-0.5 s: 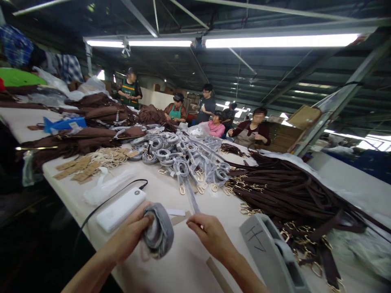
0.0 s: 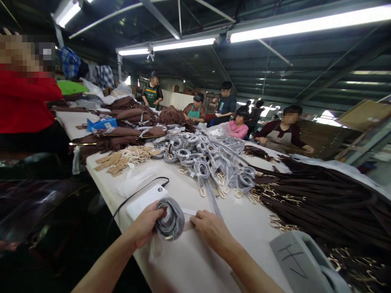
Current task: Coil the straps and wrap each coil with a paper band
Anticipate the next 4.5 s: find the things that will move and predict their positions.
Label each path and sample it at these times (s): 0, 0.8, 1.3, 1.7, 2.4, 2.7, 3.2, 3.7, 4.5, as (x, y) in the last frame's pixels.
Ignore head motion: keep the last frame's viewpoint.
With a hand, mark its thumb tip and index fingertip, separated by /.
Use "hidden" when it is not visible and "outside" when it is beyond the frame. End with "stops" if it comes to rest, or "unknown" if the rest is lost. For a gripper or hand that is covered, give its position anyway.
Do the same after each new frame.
gray plastic-wrapped strap with gold hooks: (170, 218) (214, 217) (215, 216) (220, 225) (226, 225) (227, 224) (229, 228) (228, 232) (231, 231)
brown-and-white paper band: (189, 225) (227, 252) (221, 253) (225, 254) (231, 249) (227, 237) (241, 245) (243, 244) (243, 238)
left hand: (170, 212)/(169, 209) (204, 219)/(209, 211) (202, 216)/(208, 209) (212, 229)/(217, 230) (218, 220)/(221, 218) (222, 218)/(210, 198) (231, 218)/(227, 217) (226, 219)/(225, 224) (241, 232)/(229, 221)
right hand: (197, 225)/(193, 228) (219, 229)/(218, 243) (215, 236)/(215, 254) (221, 230)/(216, 233) (228, 228)/(231, 237) (230, 230)/(236, 236) (235, 225)/(241, 230) (235, 226)/(240, 230) (239, 234)/(245, 236)

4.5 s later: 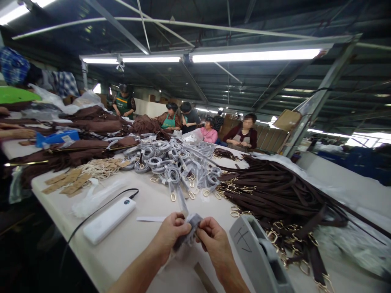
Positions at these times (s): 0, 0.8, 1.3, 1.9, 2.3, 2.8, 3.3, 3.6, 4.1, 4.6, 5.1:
gray plastic-wrapped strap with gold hooks: (190, 229) (192, 223) (190, 222) (190, 231) (192, 232) (186, 231) (188, 237) (188, 246) (187, 243) (187, 241) (182, 254)
brown-and-white paper band: (197, 232) (189, 215) (195, 242) (197, 249) (198, 252) (192, 244) (193, 238) (196, 245) (190, 255) (188, 252) (184, 250)
left hand: (196, 226)/(189, 220) (192, 228)/(192, 215) (190, 227)/(191, 214) (192, 237)/(195, 225) (195, 236)/(194, 224) (184, 222)/(186, 215) (189, 251)/(196, 236) (187, 258)/(196, 235) (184, 266)/(188, 264) (189, 263)/(192, 264) (190, 260)/(181, 263)
right hand: (196, 230)/(202, 230) (193, 230)/(196, 230) (194, 233)/(192, 232) (198, 218)/(196, 227) (222, 183)/(220, 186) (206, 248)/(192, 232) (193, 242)/(195, 248) (194, 248)/(201, 250) (190, 251)/(197, 260) (188, 251)/(187, 255) (190, 248)/(186, 255)

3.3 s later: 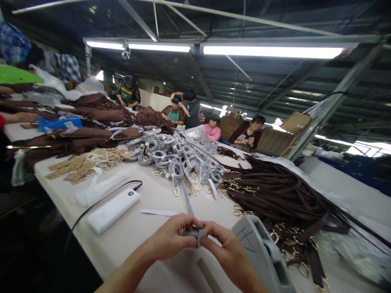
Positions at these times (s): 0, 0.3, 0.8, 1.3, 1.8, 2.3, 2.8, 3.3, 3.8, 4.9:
gray plastic-wrapped strap with gold hooks: (195, 234) (194, 242) (193, 238) (192, 236) (189, 250) (190, 262) (193, 258) (207, 209) (217, 223) (234, 236)
brown-and-white paper band: (200, 234) (202, 241) (196, 250) (194, 248) (191, 246) (194, 250) (197, 248) (199, 212) (212, 228) (233, 244)
piece of clear tape: hidden hidden hidden hidden hidden hidden hidden hidden (298, 279) (259, 270)
left hand: (196, 247)/(203, 233) (194, 254)/(203, 232) (189, 261)/(194, 260) (194, 258)/(197, 259) (198, 256)/(189, 258) (193, 259)/(200, 258) (194, 252)/(202, 250) (203, 215)/(200, 219) (217, 234)/(213, 238) (237, 252)/(237, 251)
right hand: (200, 239)/(202, 245) (201, 244)/(208, 247) (197, 247)/(203, 256) (194, 247)/(193, 250) (197, 244)/(194, 252) (203, 251)/(194, 255) (208, 248)/(204, 260) (313, 256)/(307, 260) (291, 263)/(298, 284) (264, 284)/outside

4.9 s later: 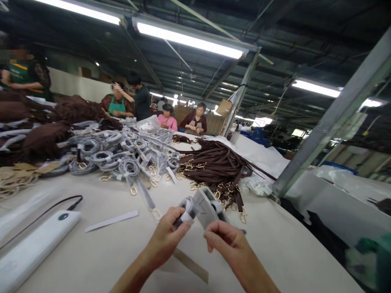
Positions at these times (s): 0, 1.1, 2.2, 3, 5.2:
gray plastic-wrapped strap with gold hooks: (186, 212) (186, 212) (183, 218) (187, 223) hidden
brown-and-white paper band: (186, 218) (187, 222) (191, 223) (192, 226) hidden
piece of clear tape: (203, 228) (189, 223) hidden hidden hidden
left hand: (189, 223)/(190, 222) (186, 219)/(188, 226) (186, 227)/(187, 221) (187, 225)/(190, 228) (138, 207)/(142, 206)
right hand: (206, 236)/(211, 249) (189, 223)/(191, 223) (194, 221)/(190, 221) (196, 221)/(191, 221) (157, 178)/(159, 176)

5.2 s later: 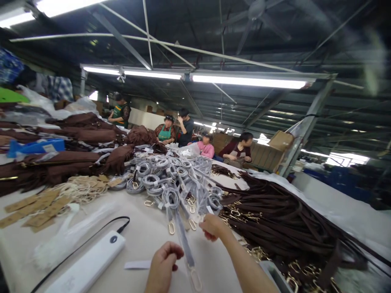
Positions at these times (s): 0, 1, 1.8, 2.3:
gray plastic-wrapped strap with gold hooks: (185, 241) (209, 278) outside outside
left hand: (178, 257)/(181, 256) (187, 276)/(205, 241) outside outside
right hand: (197, 217)/(199, 215) outside outside outside

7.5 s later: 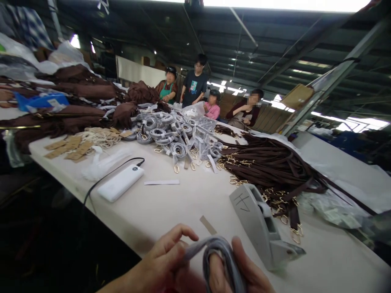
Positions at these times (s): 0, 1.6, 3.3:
gray plastic-wrapped strap with gold hooks: (221, 260) (225, 231) (217, 241)
left hand: (191, 249)/(197, 244) (179, 230)/(186, 225) (204, 233)/(205, 249)
right hand: (230, 241)/outside (249, 219)/(216, 231) unknown

